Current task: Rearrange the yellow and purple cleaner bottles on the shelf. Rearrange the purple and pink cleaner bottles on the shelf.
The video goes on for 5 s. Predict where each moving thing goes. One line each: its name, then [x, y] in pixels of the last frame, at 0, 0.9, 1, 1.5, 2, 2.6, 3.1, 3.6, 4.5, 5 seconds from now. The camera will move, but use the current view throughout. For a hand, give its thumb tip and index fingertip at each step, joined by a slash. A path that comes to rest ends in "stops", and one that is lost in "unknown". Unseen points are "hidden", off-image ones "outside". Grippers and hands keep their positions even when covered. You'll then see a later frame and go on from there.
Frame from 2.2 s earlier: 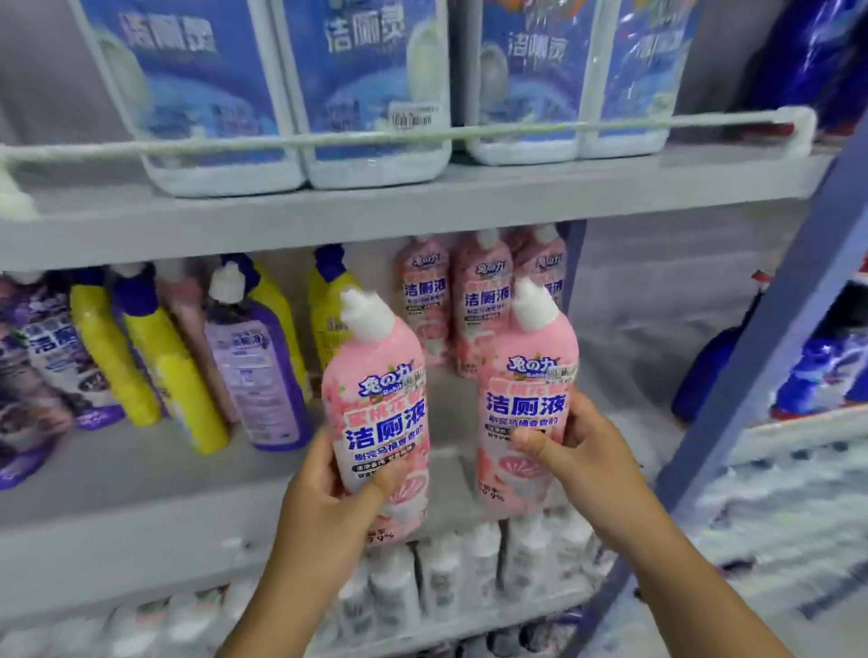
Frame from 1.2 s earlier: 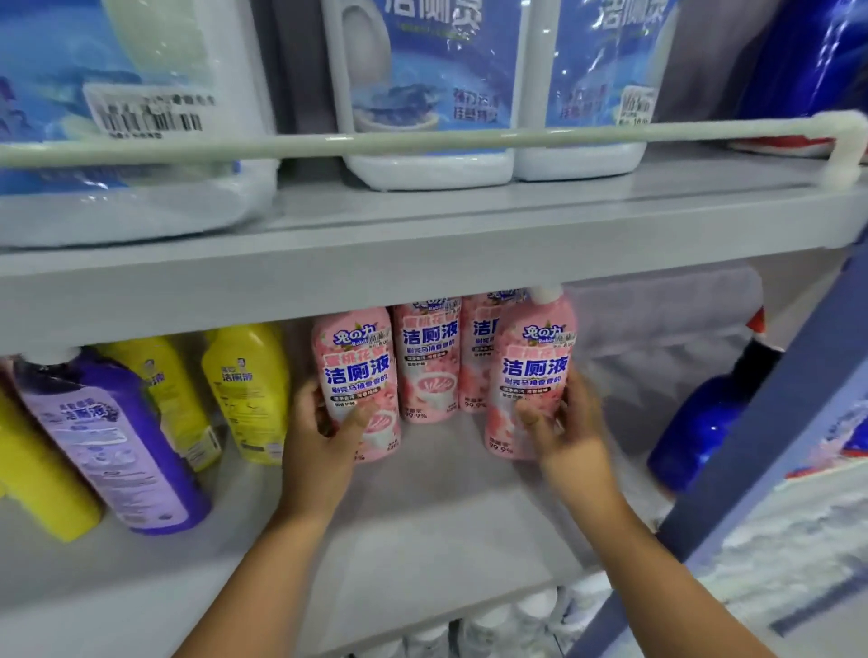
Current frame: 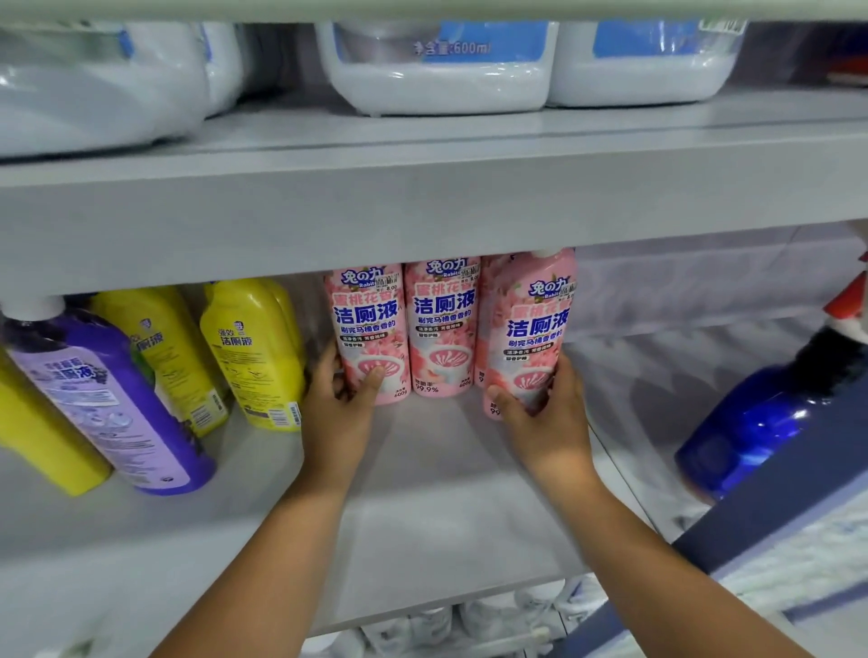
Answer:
pink cleaner bottle: [529, 335] [515, 294] stops
purple cleaner bottle: hidden outside outside outside outside outside outside outside [203, 399] [203, 399]
left hand: [383, 369]/[357, 339] [123, 595]/[38, 542] outside outside outside outside outside outside outside outside
right hand: [487, 388]/[535, 346] [343, 490]/[390, 429] [245, 541]/[304, 453] outside outside outside outside outside [148, 446]/[149, 470] outside

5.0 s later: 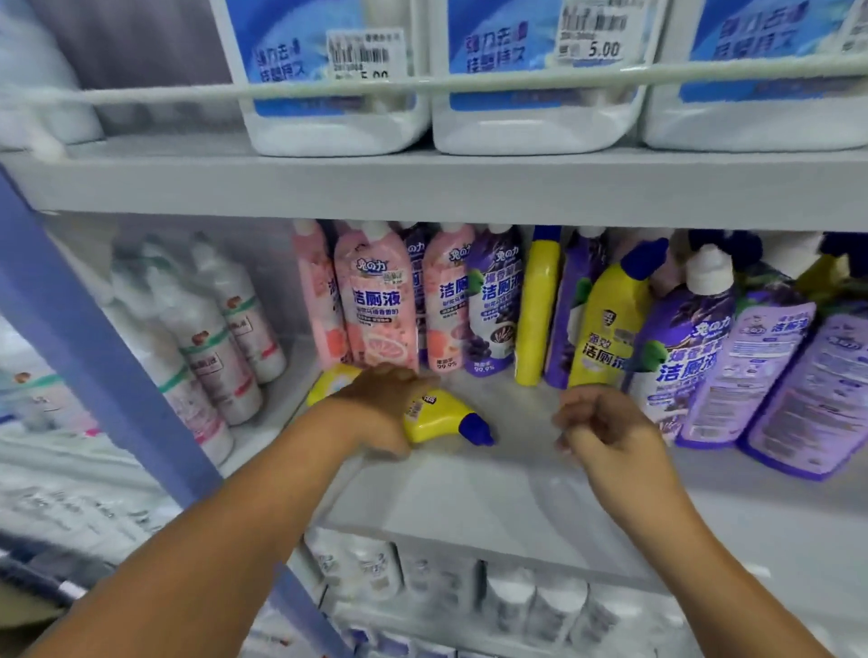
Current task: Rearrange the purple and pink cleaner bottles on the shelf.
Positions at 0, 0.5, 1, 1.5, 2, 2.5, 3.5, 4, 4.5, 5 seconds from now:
pink cleaner bottle: [319, 296] [319, 296] [319, 296] [308, 279] [343, 364] [427, 388] outside outside outside outside
pink cleaner bottle: [378, 298] [378, 298] [378, 298] [380, 307] [439, 364] [549, 392] outside outside outside outside
yellow cleaner bottle with blue cap: [400, 407] [526, 349] [574, 334] stops
left hand: [403, 447]/[434, 376] [551, 374]/[523, 320] [438, 328]/[438, 298] [329, 289]/[313, 274] [358, 387]/[338, 357] [425, 427]/[412, 386] outside outside outside outside
right hand: [568, 421]/[558, 404] [595, 378]/[583, 371] [561, 370]/[550, 347] [362, 289]/[392, 266] [426, 350]/[449, 323] [528, 420]/[549, 387] outside outside outside outside

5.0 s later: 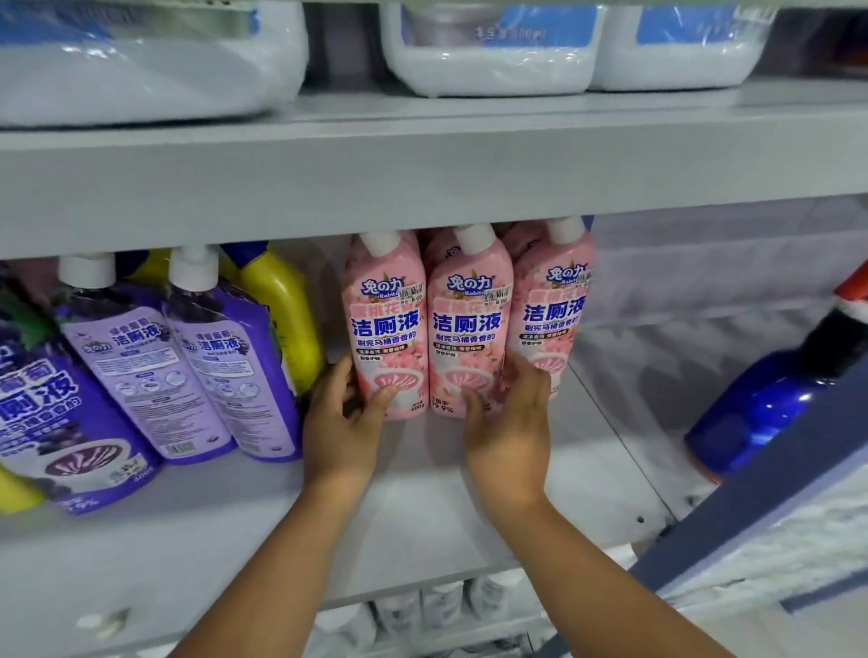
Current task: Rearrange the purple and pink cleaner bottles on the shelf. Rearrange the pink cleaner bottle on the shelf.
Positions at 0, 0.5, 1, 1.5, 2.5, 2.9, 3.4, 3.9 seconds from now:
left hand: [392, 389]/[368, 354] [393, 390]/[369, 363] [395, 392]/[368, 361] [140, 514]/[67, 486] outside outside outside outside
right hand: [469, 389]/[502, 359] [521, 377]/[551, 367] [531, 375]/[549, 348] [322, 473]/[349, 417] outside outside outside outside

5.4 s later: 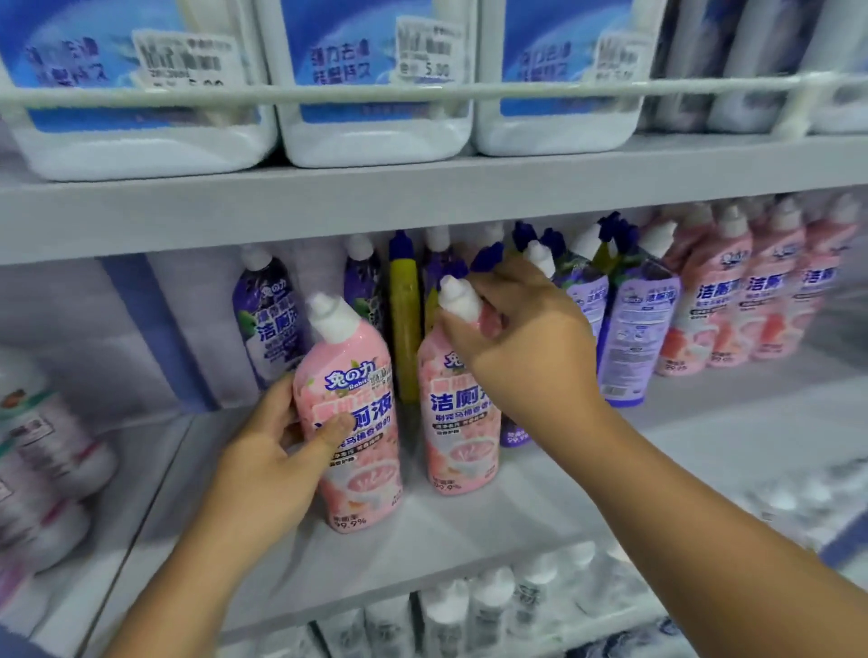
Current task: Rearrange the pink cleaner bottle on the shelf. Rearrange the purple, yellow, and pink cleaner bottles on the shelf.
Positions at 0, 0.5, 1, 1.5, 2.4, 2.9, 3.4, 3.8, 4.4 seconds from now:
pink cleaner bottle: [349, 421] [389, 421] [479, 427] [683, 392] [789, 331] [767, 312] [772, 304] [779, 306] [779, 306]
pink cleaner bottle: [458, 396] [490, 395] [606, 385] [808, 356] [825, 324] [791, 306] [793, 304] [807, 303] [823, 310]
left hand: [340, 425]/[329, 378] [409, 448]/[396, 402] [507, 458]/[488, 406] [729, 425]/[712, 368] [837, 351]/[793, 311] [786, 349]/[781, 306] [780, 338]/[781, 312] [702, 254]/[701, 261] [726, 263]/[740, 271]
right hand: [450, 282]/[466, 320] [494, 384]/[504, 333] [629, 383]/[627, 351] [846, 352]/[841, 324] outside [835, 345]/[844, 315] [837, 338]/[838, 307] outside/[823, 247] outside

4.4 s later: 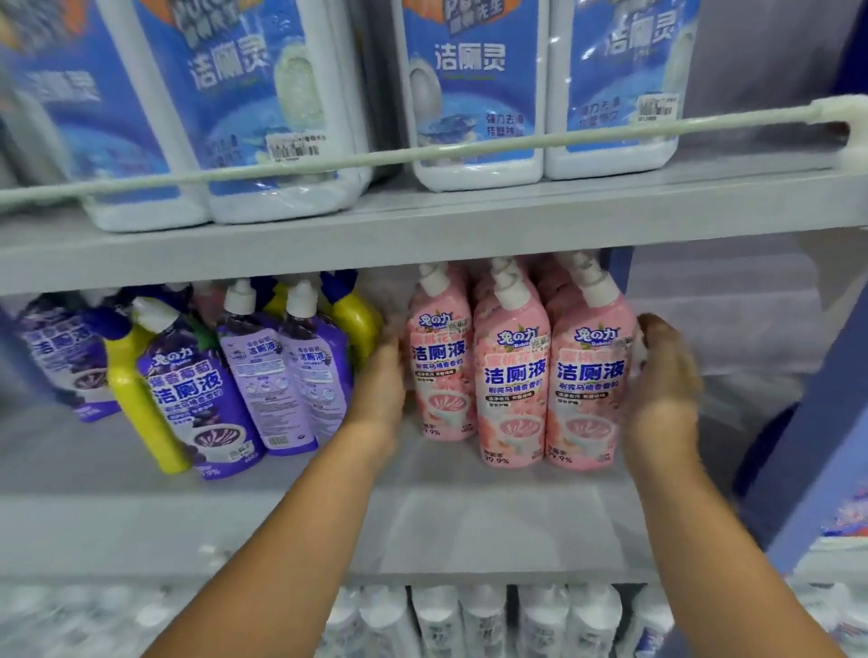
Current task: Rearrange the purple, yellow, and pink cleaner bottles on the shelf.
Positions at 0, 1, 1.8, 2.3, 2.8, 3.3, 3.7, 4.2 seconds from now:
pink cleaner bottle: hidden hidden [8, 343] [8, 343] [42, 366] outside outside [150, 399]
purple cleaner bottle: [197, 393] [181, 391] [65, 407] [39, 418] [32, 422] [15, 418] [42, 407] [42, 407]
left hand: [396, 325]/[430, 333] [184, 400]/[147, 369] [69, 413]/[21, 384] [46, 424]/outside [40, 428]/outside [26, 427]/outside [150, 446]/[111, 413] [249, 460]/[228, 414]
right hand: [651, 327]/[632, 317] [313, 396]/[332, 375] [223, 400]/[213, 395] [157, 366]/[184, 365] [161, 320]/[196, 303] [118, 346]/[152, 305] [146, 389]/[184, 368] [316, 366]/[325, 366]

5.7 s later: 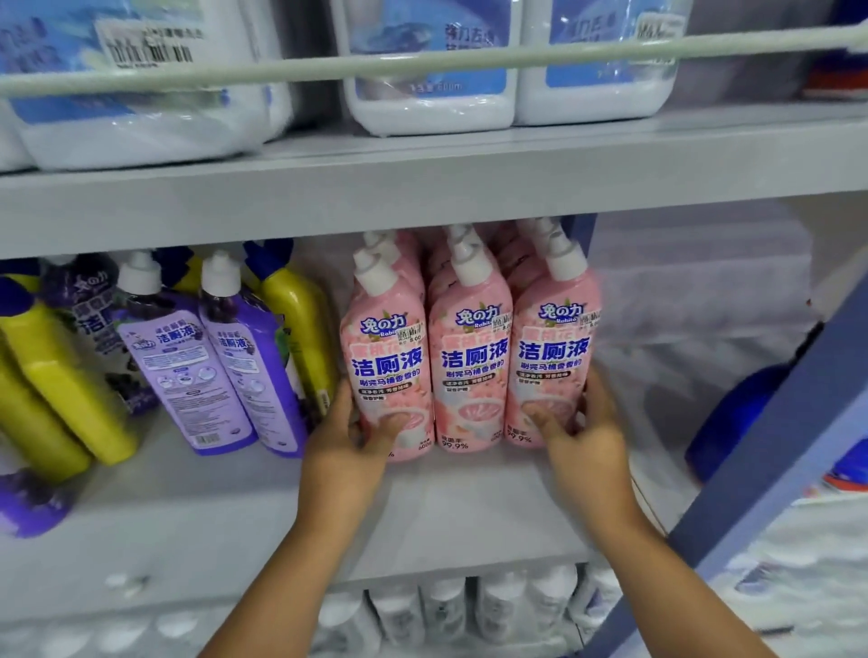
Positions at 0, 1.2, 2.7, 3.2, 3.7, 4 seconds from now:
pink cleaner bottle: [552, 350] [271, 383] stops
purple cleaner bottle: [20, 488] [20, 488] outside outside outside outside
purple cleaner bottle: [183, 360] [183, 360] [183, 360] [108, 365] [87, 360] [87, 360]
yellow cleaner bottle with blue cap: hidden [297, 323] [297, 323] [297, 323] [290, 329] [297, 345]
yellow cleaner bottle with blue cap: hidden hidden outside outside outside [156, 324]
left hand: [409, 419]/[382, 379] outside [14, 471]/outside [13, 467]/outside [172, 375]/[146, 319] [228, 317]/[160, 280]
right hand: [530, 412]/[560, 361] [215, 437]/[244, 386] [169, 380]/[197, 358] [117, 389]/[136, 373] [251, 333]/[294, 321] [271, 349]/[304, 338]

